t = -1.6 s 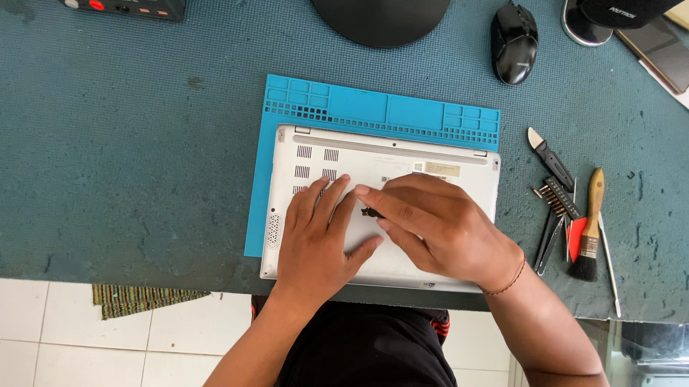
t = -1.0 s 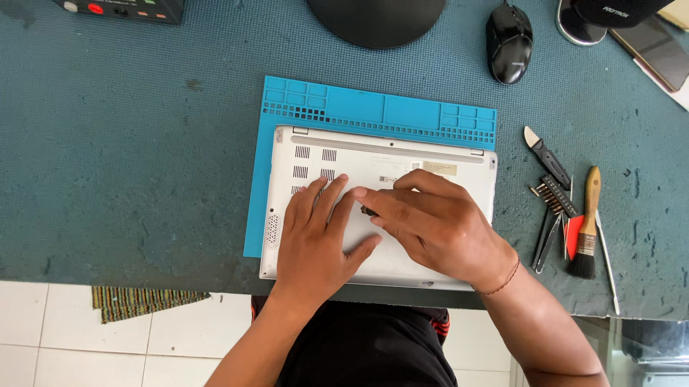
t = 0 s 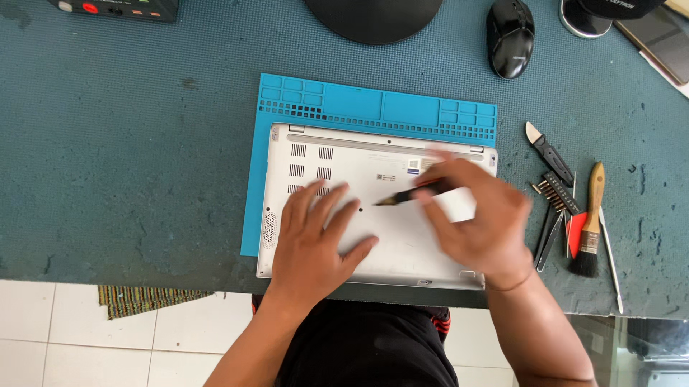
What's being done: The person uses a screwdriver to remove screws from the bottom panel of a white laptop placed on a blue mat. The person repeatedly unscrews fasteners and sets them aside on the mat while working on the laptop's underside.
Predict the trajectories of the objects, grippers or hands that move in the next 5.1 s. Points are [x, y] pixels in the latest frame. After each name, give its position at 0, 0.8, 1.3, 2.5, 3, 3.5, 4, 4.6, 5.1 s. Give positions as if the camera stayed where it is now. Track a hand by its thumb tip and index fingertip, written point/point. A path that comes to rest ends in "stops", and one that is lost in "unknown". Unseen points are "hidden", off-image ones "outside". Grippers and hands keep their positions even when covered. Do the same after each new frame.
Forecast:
black and red precision screwdriver: [412, 193] [515, 225] [514, 248] [515, 249] [500, 256] [503, 252] [496, 251] [500, 249] [494, 250]
left hand: [377, 236]/[356, 206] [379, 286]/[385, 260] [385, 277]/[391, 250] [433, 270]/[407, 224] [466, 261]/[475, 248] [472, 257]/[478, 254] [467, 253]/[472, 257] [465, 248]/[472, 254] [461, 246]/[465, 246]
right hand: [421, 189]/[420, 184] [521, 195]/[521, 175] [527, 220]/[533, 202] [541, 238]/[555, 226] [503, 248]/[525, 253] [501, 249]/[521, 255] [497, 249]/[516, 257] [500, 249]/[517, 256] [491, 249]/[512, 258]

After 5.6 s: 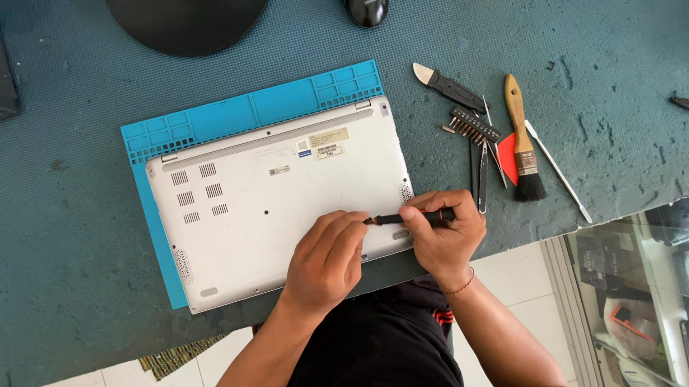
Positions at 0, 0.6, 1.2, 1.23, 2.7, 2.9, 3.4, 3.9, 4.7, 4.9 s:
black and red precision screwdriver: [403, 218] [406, 212] [408, 211] [408, 211] [426, 213] [437, 210] [456, 237] [449, 244] [441, 242] [439, 239]
left hand: [362, 226]/[369, 225] [344, 221]/[345, 221] [343, 217]/[344, 219] [343, 217]/[345, 219] [360, 235]/[362, 230] [375, 237]/[369, 228] [395, 249]/[397, 239] stops
right hand: [406, 205]/[432, 213] [430, 205]/[448, 205] [433, 205]/[449, 204] [433, 205]/[450, 204] [446, 206]/[455, 189] [455, 208]/[487, 181] [451, 244]/[478, 220] [442, 248]/[458, 226] [444, 245]/[447, 232] [438, 244]/[451, 235]

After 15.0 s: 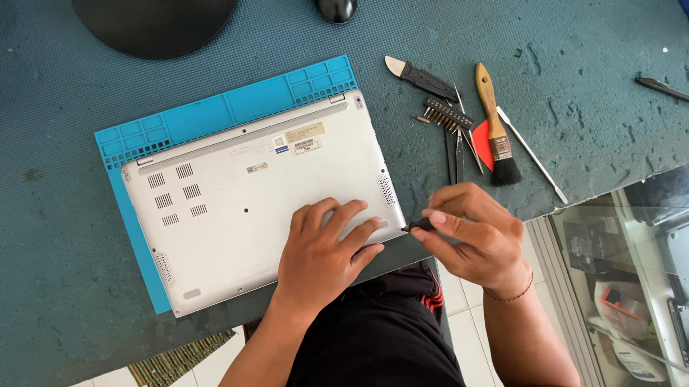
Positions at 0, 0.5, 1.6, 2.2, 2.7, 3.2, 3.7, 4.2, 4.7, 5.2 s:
black and red precision screwdriver: [421, 225] [421, 228] [418, 232] [382, 208] [365, 211] [377, 205] [374, 205] [371, 205] [369, 211] [372, 245]
left hand: [379, 240]/[376, 221] [378, 241]/[378, 220] [379, 242]/[377, 221] [340, 236]/[343, 229] [320, 237]/[323, 236] [299, 232]/[304, 229] [302, 228]/[307, 228] [301, 228]/[306, 227] [301, 232]/[305, 230] [343, 252]/[330, 228]
right hand: [417, 226]/[429, 215] [421, 228]/[433, 221] [417, 233]/[427, 230] [387, 204]/[419, 177] [374, 214]/[395, 180] [400, 200]/[415, 183] [397, 200]/[416, 186] [396, 202]/[414, 186] [387, 207]/[402, 174] [355, 255]/[373, 224]

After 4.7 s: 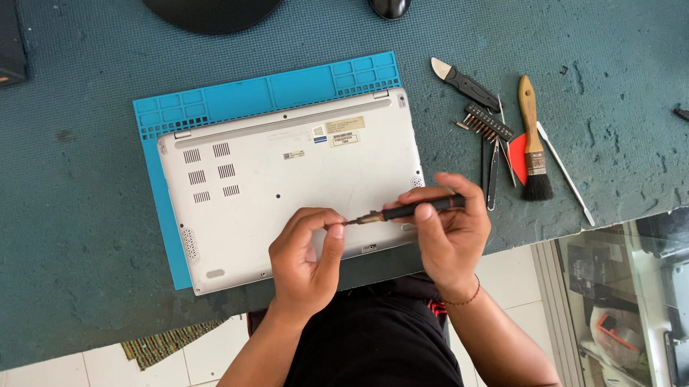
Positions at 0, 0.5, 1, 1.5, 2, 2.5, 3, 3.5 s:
black and red precision screwdriver: [405, 211] [411, 245] [375, 251] stops
left hand: [338, 225]/[342, 223] [369, 249]/[362, 224] stops
right hand: [425, 209]/[443, 177] [390, 254]/[416, 225] [377, 262]/[377, 253] [382, 266]/[373, 258] [384, 262]/[378, 261] [382, 258]/[377, 258] [382, 264]/[376, 264] [380, 264]/[376, 263]

